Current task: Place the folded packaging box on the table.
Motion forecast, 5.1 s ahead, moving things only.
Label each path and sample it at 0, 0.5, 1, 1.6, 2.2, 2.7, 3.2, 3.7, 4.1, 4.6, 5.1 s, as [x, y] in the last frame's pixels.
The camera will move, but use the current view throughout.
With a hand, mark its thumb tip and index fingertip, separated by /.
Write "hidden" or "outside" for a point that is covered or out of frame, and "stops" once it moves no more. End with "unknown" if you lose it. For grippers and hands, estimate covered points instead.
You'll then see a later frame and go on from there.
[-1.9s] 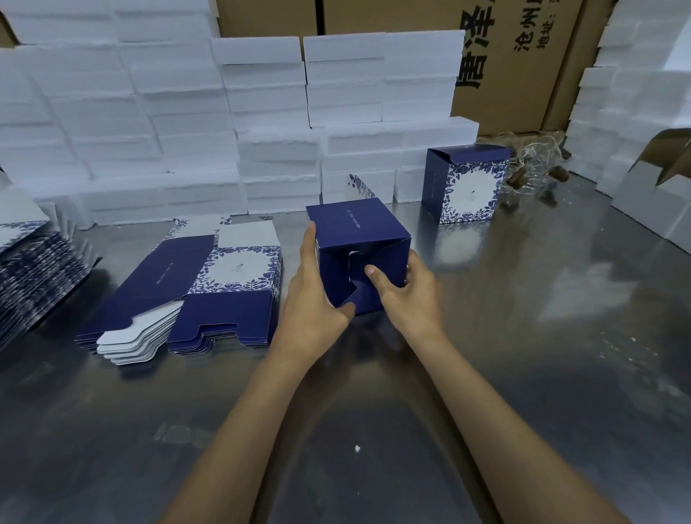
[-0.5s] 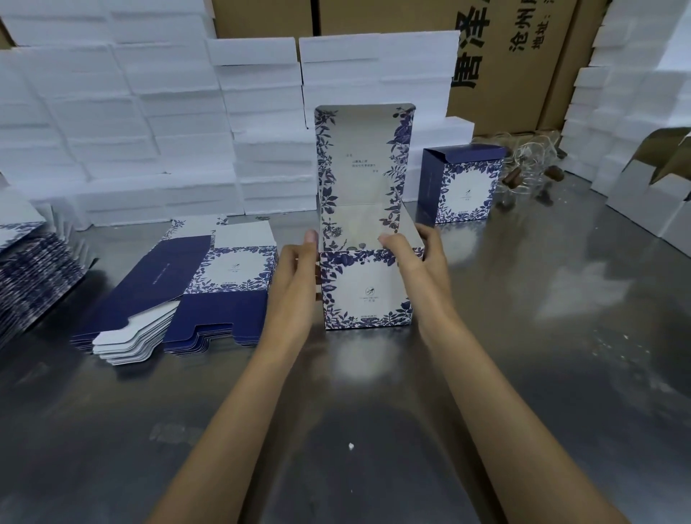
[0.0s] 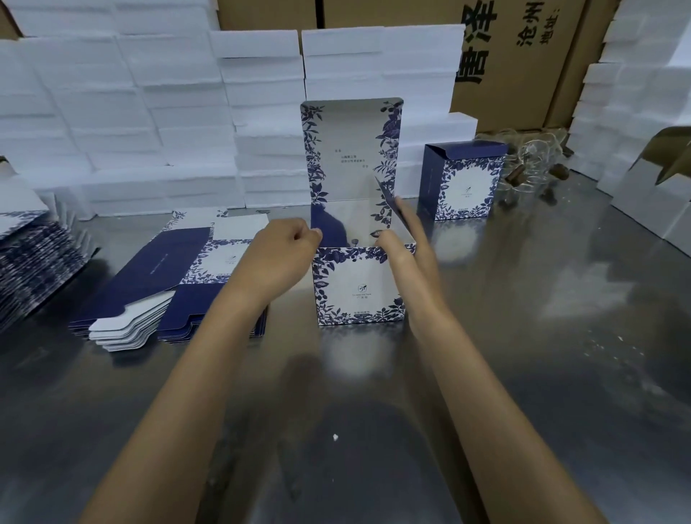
navy floral packaging box: [358, 270] [358, 268] [360, 273] [346, 289] [345, 296] [352, 303] [355, 300] [360, 300] [360, 300] [361, 301] [353, 275]
left hand: [317, 227]/[302, 252] [316, 225]/[309, 237] [319, 221]/[307, 231] [313, 235]/[307, 215] [311, 243]/[307, 220] [317, 247]/[298, 220] [295, 219]/[315, 225] [330, 225]/[342, 228] [317, 216]/[322, 226] [307, 217]/[297, 227] [306, 189]/[305, 191]
right hand: [381, 238]/[392, 199] [379, 238]/[390, 199] [384, 239]/[386, 200] [377, 242]/[406, 280] [379, 237]/[417, 245] [379, 216]/[409, 230] [390, 214]/[380, 233] [347, 220]/[351, 230] [362, 226]/[365, 232] [373, 223]/[383, 230] [344, 251]/[356, 244]

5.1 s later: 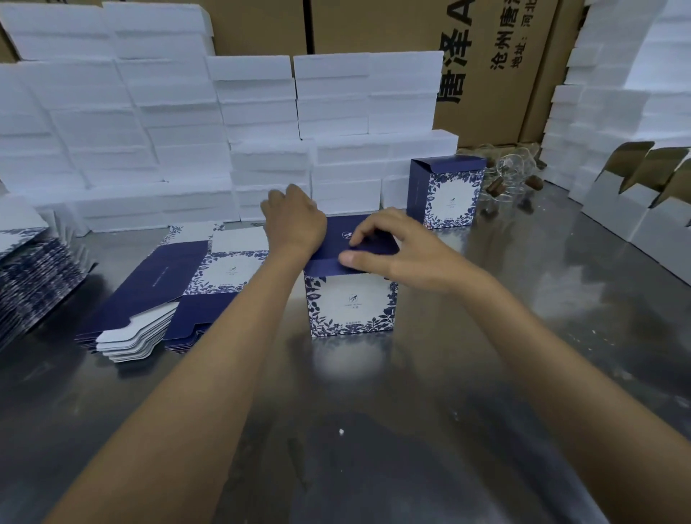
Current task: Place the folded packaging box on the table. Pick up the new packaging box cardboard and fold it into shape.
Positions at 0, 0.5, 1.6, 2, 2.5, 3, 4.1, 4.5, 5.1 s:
navy floral packaging box: [351, 281] [355, 276] [415, 233] [472, 214] stops
navy floral packaging box: [193, 280] [193, 280] [193, 280] [193, 280] [193, 280] [192, 278] [366, 226] [370, 266] [353, 260]
left hand: [304, 203]/[302, 204] [352, 261]/[349, 250] [388, 242]/[382, 211] [386, 263]/[389, 259] [365, 271]/[376, 248] [164, 292]/[119, 290] [355, 264]/[353, 230] [377, 296]/[382, 271] [308, 273]/[298, 253]
right hand: [344, 259]/[354, 252] [360, 264]/[362, 247] [382, 264]/[386, 225] [453, 223]/[463, 197] [405, 252]/[404, 197] [244, 292]/[259, 303] [413, 240]/[375, 242] [412, 274]/[405, 274] [400, 268]/[392, 262]

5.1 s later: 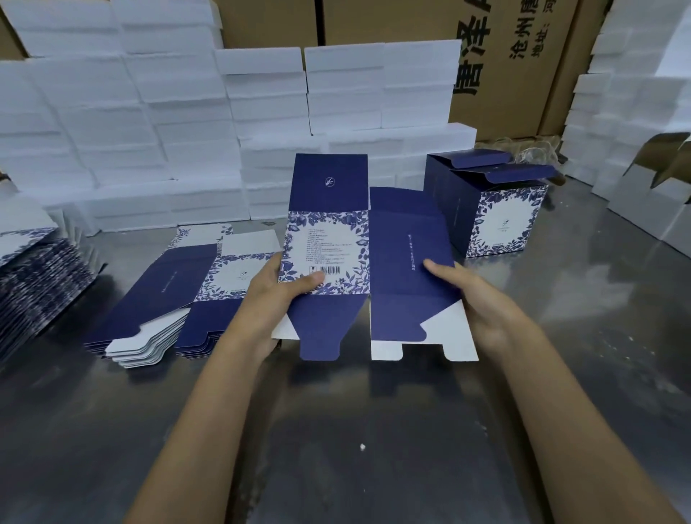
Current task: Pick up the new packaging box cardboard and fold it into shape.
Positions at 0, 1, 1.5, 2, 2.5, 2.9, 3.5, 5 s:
navy floral packaging box: [370, 261] [372, 265] [369, 262] [358, 265] [355, 267] [355, 266] [357, 267] [369, 267]
left hand: [323, 275]/[313, 254] [311, 254]/[296, 246] [362, 288]/[349, 225] [352, 276]/[336, 243] [340, 276]/[331, 244] [339, 280]/[331, 247] [344, 278]/[332, 239] [361, 271]/[365, 255]
right hand: [420, 270]/[412, 263] [433, 255]/[423, 249] [425, 275]/[406, 264] [365, 295]/[385, 252] [385, 310]/[404, 318] [384, 293]/[422, 305] [389, 268]/[416, 288] [377, 265]/[377, 250]

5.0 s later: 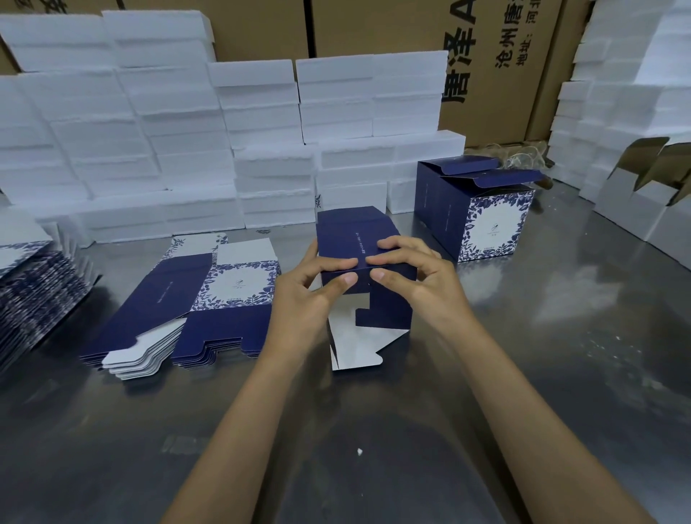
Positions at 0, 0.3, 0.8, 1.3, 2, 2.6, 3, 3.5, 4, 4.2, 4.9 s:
navy floral packaging box: [363, 274] [363, 273] [357, 258] [355, 270] [357, 275] [361, 277] [362, 274] [361, 271] [359, 267] [364, 267] [367, 266]
left hand: [355, 278]/[358, 262] [349, 273]/[353, 251] [354, 307]/[353, 308] [297, 292]/[290, 322] [353, 275]/[354, 257] [354, 275]/[357, 261] [339, 274]/[352, 270] [365, 306]/[359, 282] [359, 311]/[319, 240] [356, 319]/[324, 241] [360, 282]/[323, 233]
right hand: [371, 272]/[370, 258] [383, 265]/[377, 245] [396, 254]/[388, 235] [371, 274]/[366, 254] [369, 279]/[369, 256] [373, 274]/[369, 260] [380, 272]/[374, 253] [403, 314]/[379, 255] [369, 292]/[390, 247] [377, 284]/[393, 249] [378, 264]/[388, 245]

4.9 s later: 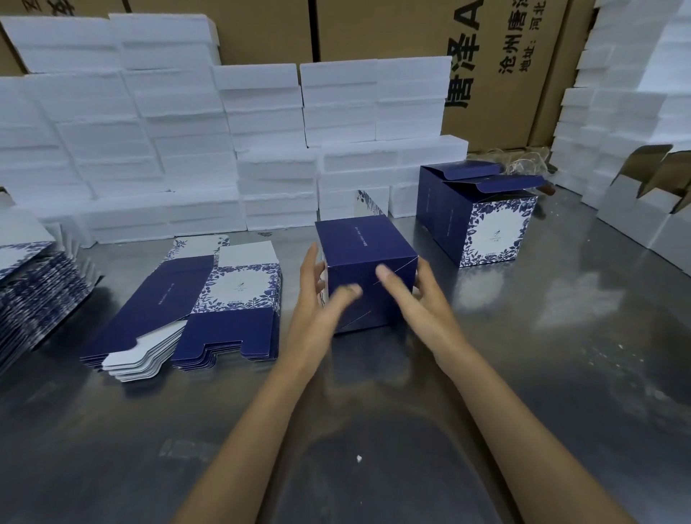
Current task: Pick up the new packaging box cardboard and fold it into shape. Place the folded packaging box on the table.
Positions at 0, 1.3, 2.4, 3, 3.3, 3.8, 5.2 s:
navy floral packaging box: [368, 271] [374, 297] [374, 302] [367, 312] [360, 318] [365, 317] [371, 324]
left hand: [361, 287]/[325, 237] [342, 274]/[316, 297] [328, 242]/[318, 261] [320, 254]/[328, 250] [320, 259]/[330, 254] [320, 261]/[308, 242] [336, 246]/[344, 251]
right hand: [379, 269]/[390, 250] [402, 271]/[403, 224] [395, 266]/[400, 235] [391, 265]/[438, 293] [392, 275]/[444, 293] [386, 246]/[427, 266] [357, 245]/[358, 262]

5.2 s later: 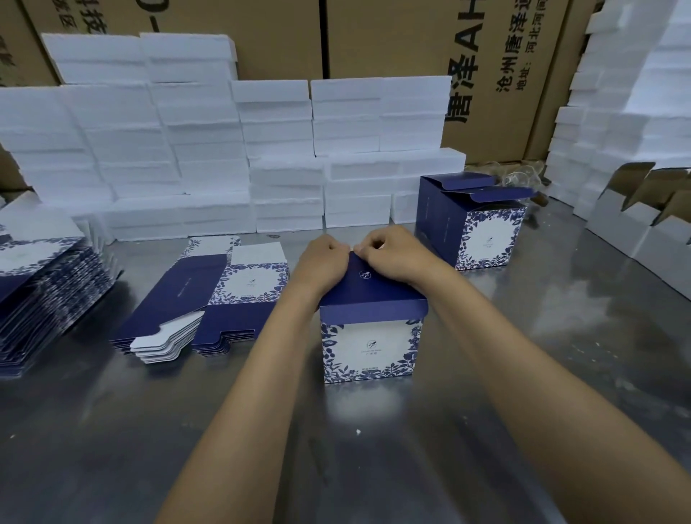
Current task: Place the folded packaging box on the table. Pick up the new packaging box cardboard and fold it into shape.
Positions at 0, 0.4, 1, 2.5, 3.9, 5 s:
navy floral packaging box: [371, 318] [370, 318] [368, 309] [504, 271] [513, 260] [513, 260]
navy floral packaging box: [216, 290] [216, 290] [216, 290] [216, 290] [213, 291] [326, 250]
left hand: [342, 246]/[349, 252] [323, 248]/[322, 258] [346, 242]/[351, 244] [500, 277]/[486, 244] [239, 298]/[251, 287] [313, 287]/[289, 268]
right hand: [360, 247]/[361, 262] [378, 248]/[381, 257] [369, 296]/[367, 280] [481, 288]/[499, 255] [253, 307]/[277, 308] [379, 284]/[383, 258]

